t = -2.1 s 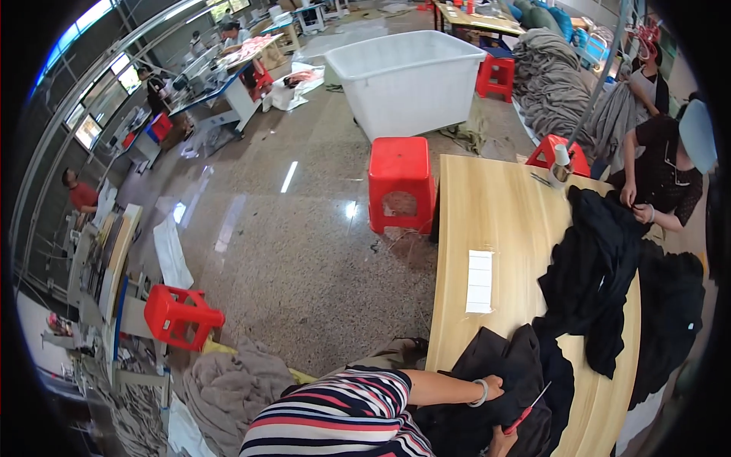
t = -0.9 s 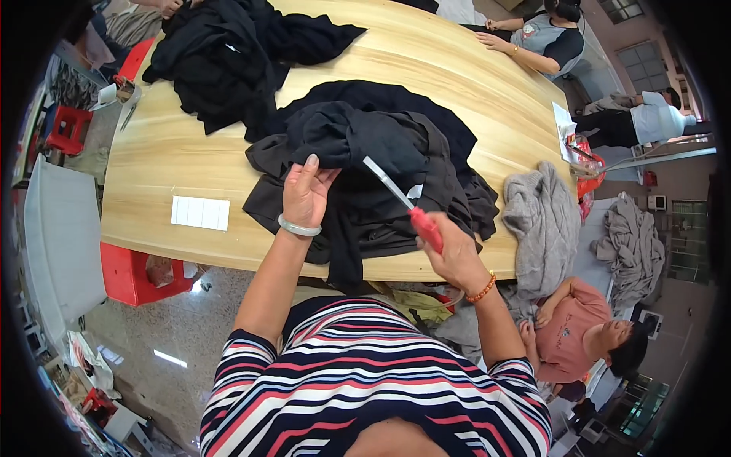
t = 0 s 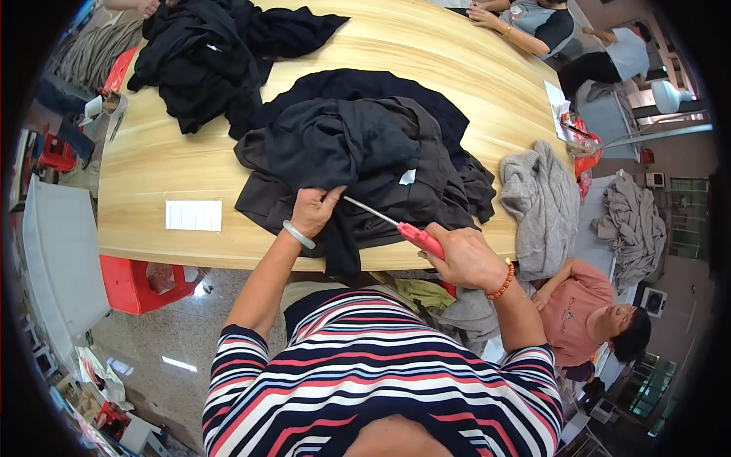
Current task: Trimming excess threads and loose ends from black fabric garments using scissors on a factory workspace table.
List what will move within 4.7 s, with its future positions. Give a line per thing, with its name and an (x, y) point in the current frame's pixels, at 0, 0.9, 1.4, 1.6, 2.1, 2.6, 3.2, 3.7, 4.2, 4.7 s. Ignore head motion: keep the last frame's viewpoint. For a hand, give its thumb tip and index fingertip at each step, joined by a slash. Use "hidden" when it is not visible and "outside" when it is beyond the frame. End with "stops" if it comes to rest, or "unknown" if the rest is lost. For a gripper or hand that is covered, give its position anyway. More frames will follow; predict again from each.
red-handled tool with metal shaft: (405, 230) (430, 192) (430, 166) (430, 168) (432, 165) (534, 109) (425, 128) (643, 126) (526, 65) (431, 157)
blue-black sweater: (333, 146) (318, 148) (247, 105) (169, 94) (177, 104) stops
dark gray cardigan: (417, 177) (417, 177) (417, 177) (417, 177) (365, 155) (399, 106) (366, 107) (437, 49) (376, 119) (360, 135)
left hand: (339, 188)/(340, 186) (358, 185)/(336, 152) (183, 29)/(163, 18) (134, 6)/(113, 2) (273, 183)/(288, 169) (276, 80)/(276, 76) (263, 114)/(264, 107) outside (253, 80)/(246, 75) (323, 205)/(322, 191)
right hand: (425, 254)/(431, 236) (435, 218)/(439, 206) (427, 192)/(434, 185) (424, 189)/(431, 187) (418, 195)/(437, 190) (507, 122)/(509, 127) (416, 150)/(421, 150) (618, 132)/(617, 130) (508, 68)/(514, 77) (416, 188)/(434, 183)

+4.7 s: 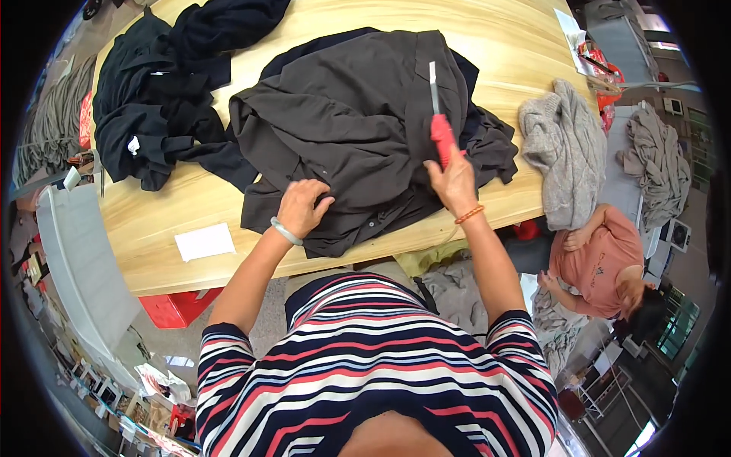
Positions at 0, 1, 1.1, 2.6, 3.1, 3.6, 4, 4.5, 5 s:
red-handled tool with metal shaft: (439, 122) (380, 220) (379, 225) (364, 200) (361, 189) (348, 183) (356, 178) (381, 194) (384, 191)
dark gray cardigan: (348, 123) (345, 132) (345, 132) (326, 130) (335, 132) (327, 129) (327, 135) (332, 140) (333, 144)
left hand: (329, 201)/(323, 187) (315, 184)/(312, 181) (315, 184)/(312, 181) (282, 146)/(282, 156) (289, 143)/(286, 148) (287, 144)/(282, 149) (275, 155)/(278, 155) (306, 228)/(302, 217) (330, 214)/(318, 214)
right hand: (427, 161)/(446, 152) (400, 242)/(409, 232) (400, 243)/(408, 233) (382, 216)/(375, 204) (377, 209)/(379, 198) (363, 206)/(374, 198) (370, 198)/(372, 183) (390, 213)/(393, 199) (393, 210)/(391, 197)

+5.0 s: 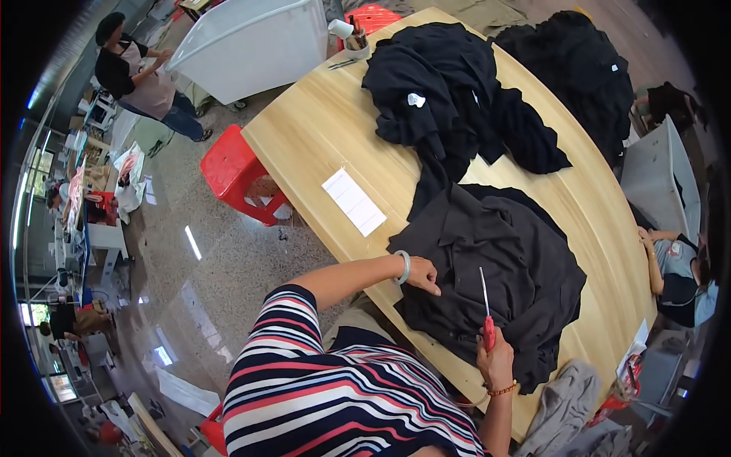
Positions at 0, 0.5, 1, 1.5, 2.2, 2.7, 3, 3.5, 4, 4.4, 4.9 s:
red-handled tool with metal shaft: (489, 323) (473, 337) (444, 352) (455, 346) (457, 342) (463, 336) (466, 335) (466, 327) (464, 325) (469, 329) (464, 308)
dark gray cardigan: (493, 268) (496, 269) (499, 270) (500, 271) (508, 274) stops
left hand: (435, 296)/(423, 286) (439, 286)/(438, 287) (435, 277)/(433, 279) (417, 280)/(419, 276) (439, 270)/(437, 269) (454, 264)/(451, 264) (456, 261)/(452, 261) (452, 263)/(449, 264) (449, 263)/(447, 265) (451, 234)/(451, 240) (447, 244)/(447, 246)
right hand: (480, 338)/(487, 330) (472, 355)/(478, 348) (452, 371)/(457, 365) (459, 366)/(466, 356) (459, 363)/(464, 353) (463, 355)/(467, 350) (466, 354)/(470, 351) (464, 345)/(468, 351) (463, 346)/(468, 345) (469, 349)/(474, 342) (465, 327)/(470, 332)

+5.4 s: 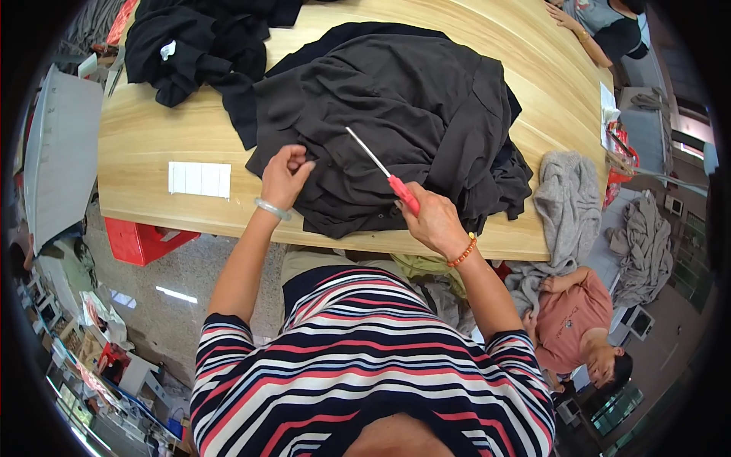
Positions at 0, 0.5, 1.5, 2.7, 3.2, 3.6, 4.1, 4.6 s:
red-handled tool with metal shaft: (395, 183) (396, 192) (374, 215) (406, 207) (432, 180) (452, 162) (455, 176) (456, 164)
dark gray cardigan: (383, 117) (381, 120) (385, 120) (385, 115) (343, 17) (196, 22) (215, 17) (215, 17)
dark gray cardigan: (360, 217) (360, 217) (360, 217) (360, 217) (360, 217) (360, 217) (379, 183) (381, 175)
left hand: (312, 160)/(304, 151) (312, 183)/(300, 174) (306, 186)/(301, 180) (301, 130)/(300, 126) outside unknown
right hand: (402, 204)/(407, 195) (404, 212)/(409, 202) (396, 234)/(396, 223) (414, 227)/(418, 217) (427, 196)/(432, 180) (444, 177)/(451, 174) (447, 197)/(458, 184) (450, 184)/(461, 168)

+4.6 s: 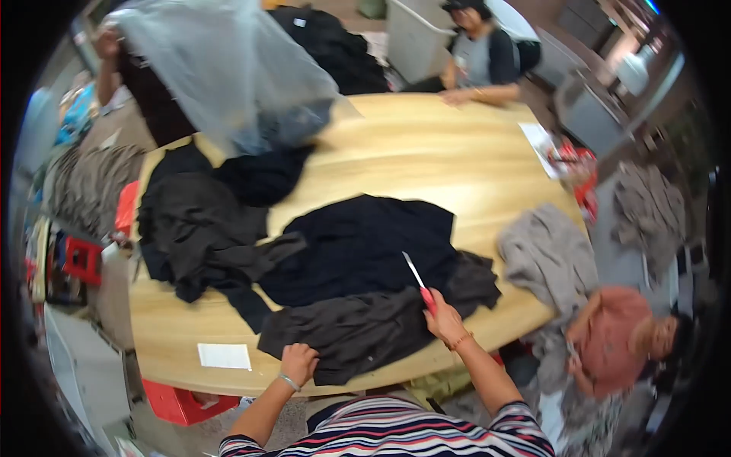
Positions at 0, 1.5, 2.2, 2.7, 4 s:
red-handled tool with metal shaft: (425, 294) (413, 280) (411, 262) (401, 281) (394, 291)
left hand: (317, 361)/(316, 356) (331, 341)/(325, 316) (333, 338)/(333, 324) (319, 349)/(317, 338) (304, 342)/(303, 330)
right hand: (426, 311)/(431, 294) (415, 301)/(420, 290) (415, 292)/(409, 259) (414, 299)/(414, 288) (408, 305)/(408, 296)

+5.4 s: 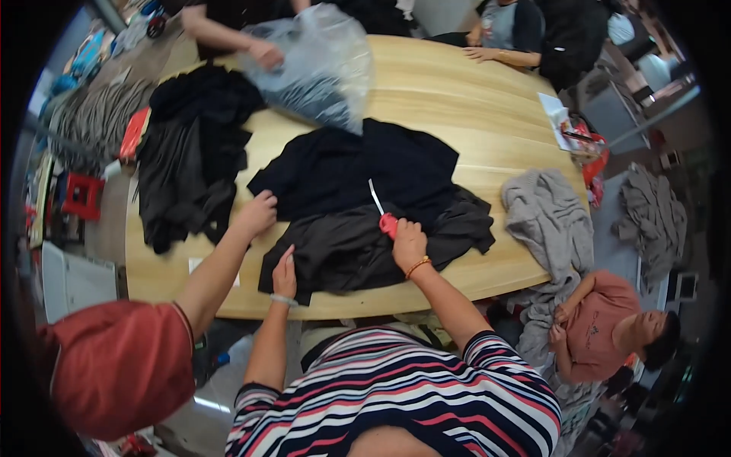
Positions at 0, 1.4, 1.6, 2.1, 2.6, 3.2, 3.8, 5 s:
red-handled tool with metal shaft: (386, 221) (395, 218) (393, 219) (390, 216) (389, 217) (397, 226) (392, 231) (379, 261)
dark gray cardigan: (354, 249) (339, 249) stops
navy sweater: (360, 171) (360, 171) (360, 171) (360, 171) (360, 171) (360, 171) (360, 171) (225, 210)
dark teal sweater: hidden hidden (244, 164) (244, 164) (244, 164) (244, 164) (193, 178) (214, 152)
left hand: (289, 256)/(291, 246) (297, 270)/(303, 270) (300, 271)/(305, 270) (290, 265)/(296, 264) (285, 264)/(290, 264) (299, 188)/(253, 164) (183, 197)/(166, 209) (142, 244)/(142, 226)
right hand: (400, 235)/(400, 227) (403, 238)/(404, 223) (402, 237)/(402, 222) (403, 232)/(401, 221) (402, 233)/(401, 223) (409, 243)/(406, 232) (406, 246)/(402, 234) (396, 266)/(392, 257)

